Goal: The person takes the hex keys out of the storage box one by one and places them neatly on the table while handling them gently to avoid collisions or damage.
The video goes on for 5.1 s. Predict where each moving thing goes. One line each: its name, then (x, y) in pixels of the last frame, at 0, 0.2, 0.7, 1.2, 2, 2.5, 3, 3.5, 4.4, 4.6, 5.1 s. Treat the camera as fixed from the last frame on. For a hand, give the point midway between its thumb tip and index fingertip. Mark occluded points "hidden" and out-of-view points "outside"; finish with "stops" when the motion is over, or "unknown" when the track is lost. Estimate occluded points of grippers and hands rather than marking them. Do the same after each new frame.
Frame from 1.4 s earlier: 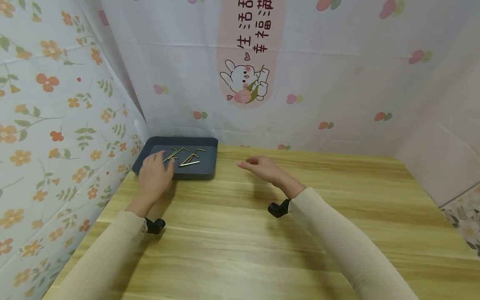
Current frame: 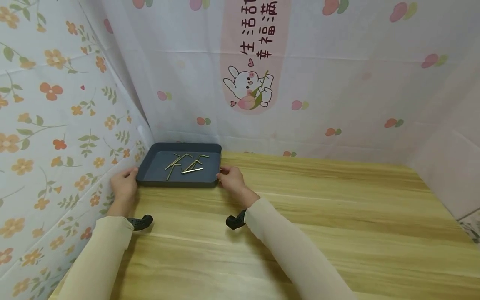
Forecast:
dark blue-gray storage tray: (180, 165) (180, 165) (185, 167) (196, 170) (225, 177) (247, 181) (253, 183) stops
gold L-shaped hex key: (192, 164) (192, 164) (192, 164) (192, 164) (192, 164) (192, 164) (192, 164) (192, 164) (192, 164) (192, 164) (258, 182)
left hand: (136, 167) (136, 168) (141, 170) (155, 172) (184, 178) (205, 182) (213, 179) (214, 169) unknown
right hand: (220, 170) (220, 170) (225, 173) (238, 176) (270, 184) (293, 190) (300, 193) (291, 179) (263, 178) stops

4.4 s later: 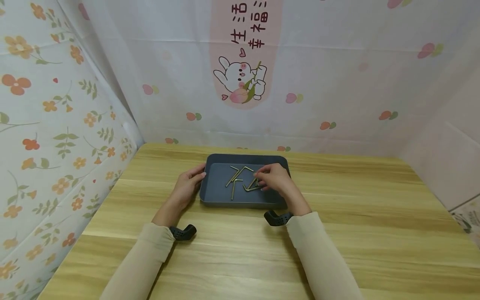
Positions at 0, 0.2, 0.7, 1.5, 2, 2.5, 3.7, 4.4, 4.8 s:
gold L-shaped hex key: (253, 181) (253, 181) (253, 182) (253, 181) (253, 180) (252, 179) (268, 171) (282, 172) (290, 170)
right hand: (257, 175) (256, 174) (253, 175) (253, 177) (255, 178) (253, 179) (269, 170) (283, 169) (291, 167)

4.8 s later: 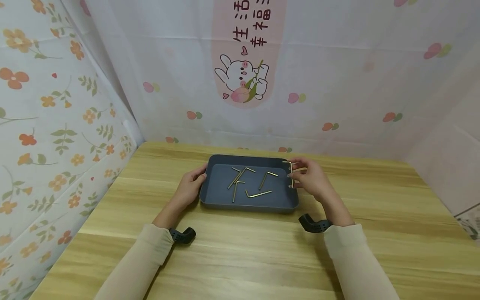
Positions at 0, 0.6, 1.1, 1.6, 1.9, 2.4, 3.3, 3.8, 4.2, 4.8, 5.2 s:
gold L-shaped hex key: (291, 171) (305, 170) (310, 176) (312, 179) (311, 181) (310, 184) (308, 185) (307, 185) (307, 186) (303, 187) (303, 187)
right hand: (292, 168) (305, 165) (309, 171) (311, 176) (310, 177) (309, 180) (309, 181) (309, 181) (309, 180) (305, 176) (294, 177)

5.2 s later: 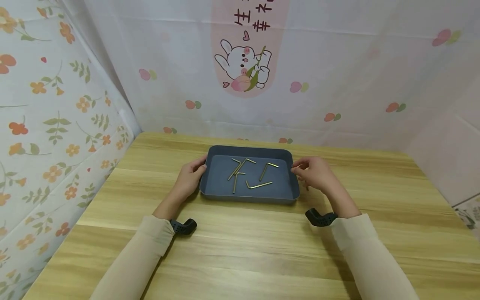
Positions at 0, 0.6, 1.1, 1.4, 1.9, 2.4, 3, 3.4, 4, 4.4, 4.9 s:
gold L-shaped hex key: (235, 181) (235, 181) (235, 181) (235, 181) (234, 180) (234, 179) (236, 175) (235, 175) (236, 175) (244, 171) (263, 163)
right hand: (296, 169) (270, 168) (248, 172) (240, 175) (237, 177) (234, 177) (239, 175) (239, 176) (241, 176) (246, 172) (263, 162)

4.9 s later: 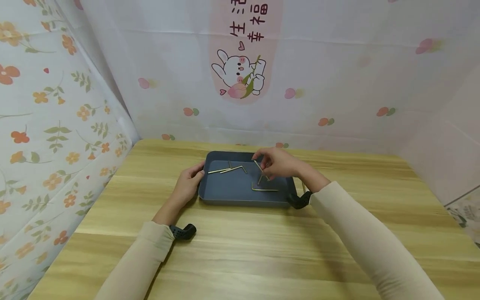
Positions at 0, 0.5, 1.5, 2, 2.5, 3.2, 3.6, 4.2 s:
gold L-shaped hex key: (259, 167) (274, 161) (302, 159) (311, 165) (311, 172) (309, 176) stops
right hand: (260, 166) (276, 164) (302, 156) (310, 159) (311, 166) (310, 171) stops

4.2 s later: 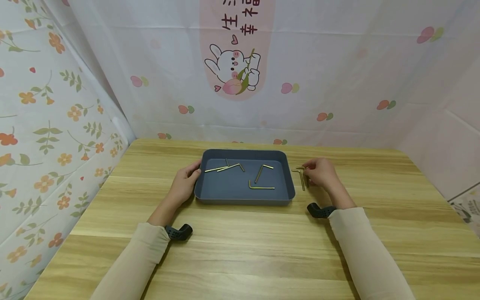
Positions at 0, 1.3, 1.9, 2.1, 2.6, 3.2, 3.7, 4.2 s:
right hand: (307, 168) (306, 169) (305, 169) (305, 169) (304, 168) (298, 164) (289, 163) (274, 172)

